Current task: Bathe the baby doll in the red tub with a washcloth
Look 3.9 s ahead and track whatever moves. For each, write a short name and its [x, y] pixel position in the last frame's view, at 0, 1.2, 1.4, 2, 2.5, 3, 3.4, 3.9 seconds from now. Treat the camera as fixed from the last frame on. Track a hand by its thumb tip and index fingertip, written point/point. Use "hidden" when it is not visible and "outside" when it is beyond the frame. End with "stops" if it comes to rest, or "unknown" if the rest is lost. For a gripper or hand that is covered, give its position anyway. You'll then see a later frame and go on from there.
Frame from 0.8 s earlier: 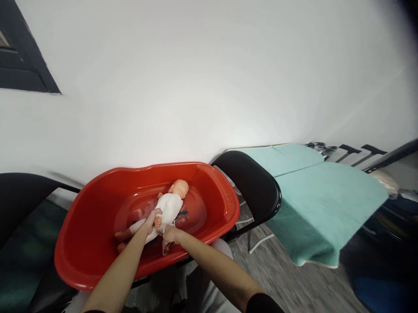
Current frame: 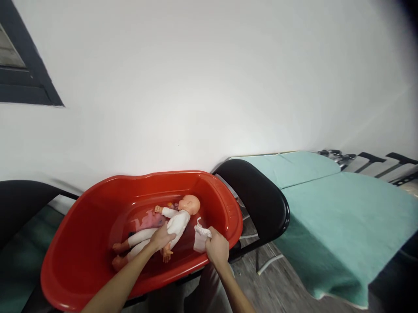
left hand: [175, 236]/[172, 225] [171, 244]/[171, 229] [152, 251]/[154, 248] [135, 269]/[135, 266] [134, 265]/[134, 263] [134, 262]/[132, 259] stops
right hand: [211, 236]/[206, 237] [210, 233]/[207, 234] [211, 235]/[207, 232] [204, 231]/[205, 230] [201, 228]/[205, 228] [204, 230]/[204, 225] [201, 226]/[204, 226] [201, 226]/[205, 227]

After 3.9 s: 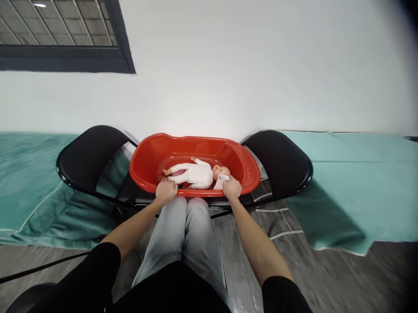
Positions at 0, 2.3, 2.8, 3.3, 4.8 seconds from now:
white washcloth: [221, 182] [228, 185] [222, 199] [222, 191] [222, 186]
right hand: [224, 177]/[227, 180] [225, 171]/[221, 171] [231, 203]/[225, 197] [231, 192]/[227, 187] [226, 184]/[229, 185]

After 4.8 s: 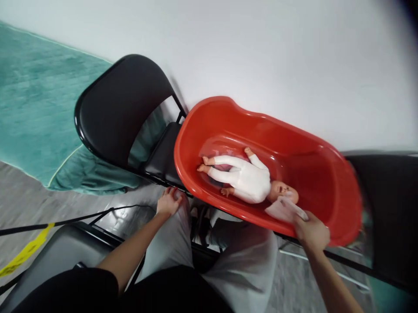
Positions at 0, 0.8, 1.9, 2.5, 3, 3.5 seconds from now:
white washcloth: [285, 210] [293, 214] [297, 212] [302, 190] [273, 168] [270, 146]
left hand: [181, 196]/[178, 189] [177, 221]/[173, 204] [262, 207]/[258, 207] stops
right hand: [297, 215]/[297, 215] [307, 222]/[301, 216] [310, 221]/[303, 212] [306, 195]/[303, 190] [286, 178]/[281, 173] [262, 147]/[262, 147]

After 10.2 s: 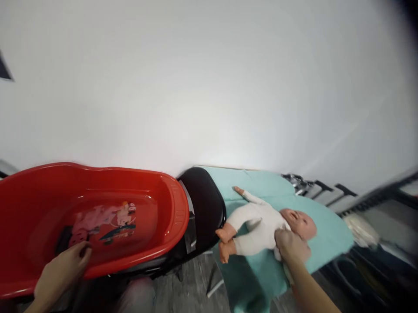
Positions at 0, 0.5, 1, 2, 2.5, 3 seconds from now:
white washcloth: [280, 250] [264, 245] [224, 265] [134, 310] [134, 301] [132, 306]
right hand: [281, 229]/[279, 234] [266, 242]/[269, 242] unknown

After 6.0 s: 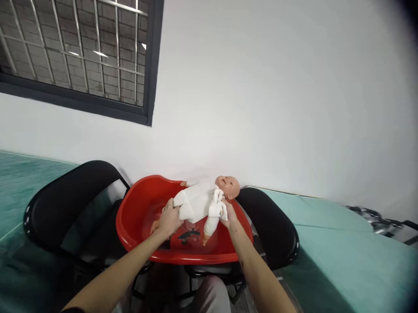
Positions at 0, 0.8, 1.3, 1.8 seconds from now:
baby doll in white bodysuit: [198, 200] [185, 218] stops
white washcloth: hidden [197, 228] [195, 241] [200, 233]
left hand: [181, 219]/[181, 209] [169, 223]/[172, 220] [167, 225]/[172, 220] [183, 227]/[182, 219]

